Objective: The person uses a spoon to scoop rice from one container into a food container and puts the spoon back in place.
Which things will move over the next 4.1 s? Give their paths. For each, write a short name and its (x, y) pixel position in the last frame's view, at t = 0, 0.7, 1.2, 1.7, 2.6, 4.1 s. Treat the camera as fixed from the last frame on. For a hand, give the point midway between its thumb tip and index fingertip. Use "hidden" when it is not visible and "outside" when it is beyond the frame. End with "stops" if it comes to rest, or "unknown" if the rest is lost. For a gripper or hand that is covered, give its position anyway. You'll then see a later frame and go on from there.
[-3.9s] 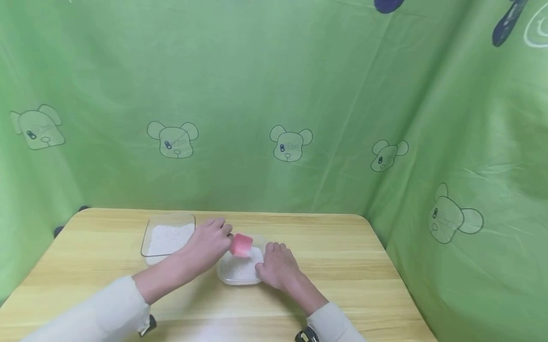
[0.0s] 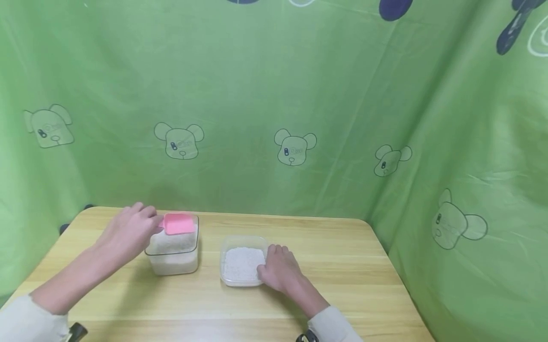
pink plastic scoop: (177, 224) (168, 235) (171, 237) (175, 238) (183, 242) (182, 238)
left hand: (176, 225) (163, 237) (168, 236) (176, 236) (198, 241) (199, 238)

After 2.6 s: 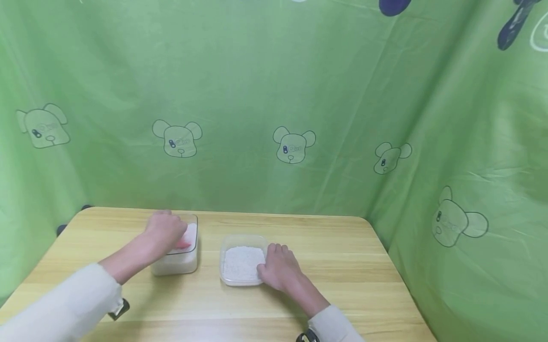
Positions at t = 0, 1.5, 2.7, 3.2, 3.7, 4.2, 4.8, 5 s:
pink plastic scoop: (182, 242) (181, 237) (176, 238) (177, 236) (175, 235) (171, 231) (171, 228) (176, 228)
left hand: (197, 241) (198, 238) (180, 236) (179, 237) (176, 236) (171, 233) (173, 229) (177, 230)

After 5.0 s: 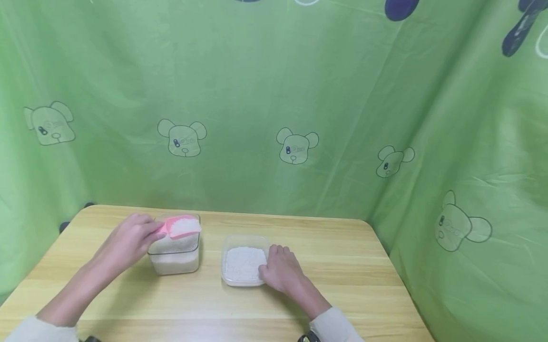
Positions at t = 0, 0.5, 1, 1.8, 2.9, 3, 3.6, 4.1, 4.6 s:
pink plastic scoop: (179, 227) (193, 226) (203, 229) (214, 234) (221, 240) (222, 241) (225, 252) (225, 251) (216, 239)
left hand: (180, 229) (193, 228) (204, 229) (218, 233) (224, 241) (225, 242) (221, 244) (221, 242) (217, 234)

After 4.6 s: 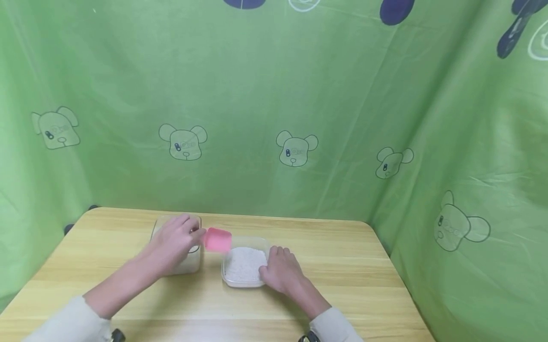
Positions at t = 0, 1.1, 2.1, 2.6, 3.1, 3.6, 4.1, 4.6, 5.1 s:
pink plastic scoop: (217, 240) (184, 227) (167, 230) (161, 244) (161, 245) (161, 247) (161, 248) hidden hidden
left hand: (217, 235) (180, 221) (166, 225) (175, 238) (176, 233) (178, 239) (176, 233) (179, 239) (178, 239)

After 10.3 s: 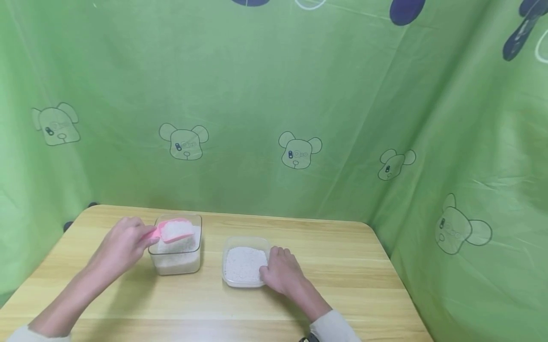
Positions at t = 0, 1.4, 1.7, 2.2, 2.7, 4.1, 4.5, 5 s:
pink plastic scoop: (172, 231) (216, 231) (225, 235) (231, 234) (231, 235) (224, 254) (221, 251) (212, 242)
left hand: (173, 234) (218, 233) (227, 235) (233, 236) (231, 236) (221, 244) (215, 243) (210, 237)

